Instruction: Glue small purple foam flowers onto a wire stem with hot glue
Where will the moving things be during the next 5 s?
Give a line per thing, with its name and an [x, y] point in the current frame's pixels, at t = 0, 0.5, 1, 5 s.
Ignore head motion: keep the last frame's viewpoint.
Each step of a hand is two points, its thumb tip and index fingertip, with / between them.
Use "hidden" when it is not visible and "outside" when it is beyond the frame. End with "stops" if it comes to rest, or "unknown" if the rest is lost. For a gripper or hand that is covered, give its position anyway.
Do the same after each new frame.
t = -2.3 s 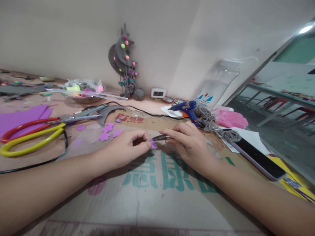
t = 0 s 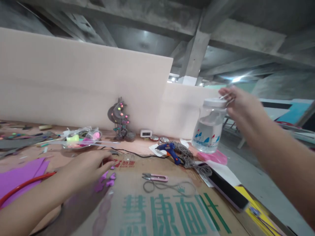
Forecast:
clear plastic water bottle: [209, 128] [180, 200] outside hidden
white bottle lid with loop: [215, 103] [199, 125] hidden hidden
left hand: [114, 161]/[111, 167] [184, 216]/[157, 143] outside/[193, 188] unknown
right hand: [230, 90]/[224, 90] [263, 84]/[213, 96] unknown

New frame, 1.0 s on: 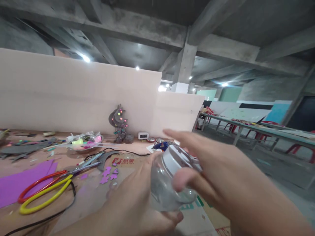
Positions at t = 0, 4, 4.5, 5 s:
clear plastic water bottle: [167, 184] hidden hidden [165, 195]
white bottle lid with loop: [180, 163] hidden hidden [201, 185]

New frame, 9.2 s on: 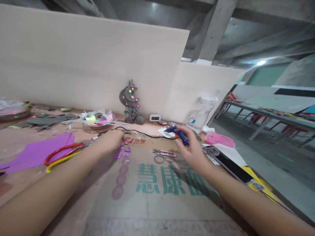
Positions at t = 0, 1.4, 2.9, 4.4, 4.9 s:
pink thread snips: [165, 153] [164, 153] [173, 150] stops
left hand: [122, 144]/[124, 143] [155, 160]/[158, 164] [157, 161]/[157, 159] [154, 157]/[157, 156] [156, 157]/[154, 163]
right hand: [178, 140]/[178, 128] [167, 155]/[163, 152] [160, 162]/[160, 164] [163, 157]/[162, 160] [168, 149]/[169, 155]

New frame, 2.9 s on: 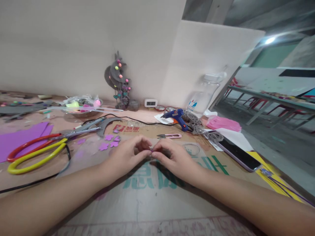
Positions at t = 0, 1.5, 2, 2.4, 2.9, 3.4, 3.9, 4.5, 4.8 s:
small purple foam flower: [151, 151] [153, 148] [151, 148] [150, 143] [149, 142] [144, 135] [142, 134] stops
blue hot glue gun: [175, 115] [175, 115] [175, 115] [176, 115] [182, 111] [175, 133] [171, 137] [173, 137] [171, 139]
left hand: [151, 151]/[150, 148] [147, 146]/[151, 144] [149, 146]/[147, 152] [149, 143]/[145, 150] [147, 141]/[144, 148] [142, 134]/[140, 141] [140, 133]/[135, 140] stops
right hand: [154, 152]/[155, 154] [158, 145]/[157, 149] [165, 136]/[165, 143] [180, 123]/[183, 113] [183, 120]/[185, 115] [169, 138]/[169, 138] [167, 143]/[166, 141] [167, 143]/[171, 144] [165, 145]/[169, 144]

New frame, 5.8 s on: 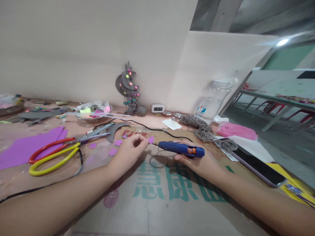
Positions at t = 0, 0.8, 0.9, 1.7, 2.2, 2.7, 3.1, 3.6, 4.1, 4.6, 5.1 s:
blue hot glue gun: [180, 148] [180, 148] [180, 148] [181, 148] [180, 146] [182, 143] [181, 148] [181, 149] [181, 147] [184, 138] [190, 122]
right hand: [174, 154]/[174, 147] [173, 154]/[175, 151] [173, 154]/[175, 151] [174, 153]/[176, 149] [174, 152]/[177, 150] [177, 148]/[179, 148] [174, 155]/[176, 150] [174, 155]/[175, 147] [174, 153]/[176, 150] [180, 142]/[180, 146] [192, 127]/[192, 122]

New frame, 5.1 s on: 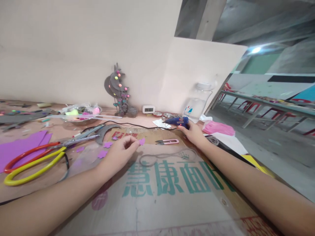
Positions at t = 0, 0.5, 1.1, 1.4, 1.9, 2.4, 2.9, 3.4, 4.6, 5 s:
small purple foam flower: [142, 142] [142, 142] [142, 143] [142, 142] [143, 143] [146, 146] [149, 152] [150, 154] [148, 150] [149, 152]
gray looped wire stem: [161, 157] [161, 157] [161, 157] [150, 160] [154, 149] [152, 157] [150, 158] [151, 159] [151, 156] [151, 148]
left hand: [141, 141]/[137, 149] [141, 142]/[137, 150] [141, 142]/[139, 149] [139, 142]/[138, 149] [140, 144]/[139, 150] [143, 147]/[142, 153] [145, 152]/[145, 158] [146, 155]/[146, 161] [145, 151]/[143, 158] [144, 154]/[143, 160]
right hand: [179, 126]/[180, 122] [179, 126]/[185, 115] [158, 161]/[153, 161] [159, 157]/[157, 161] [163, 146]/[157, 144] [159, 151]/[153, 150] [156, 156]/[153, 158] [156, 156]/[155, 152] [155, 152]/[160, 155] [156, 151]/[151, 156]

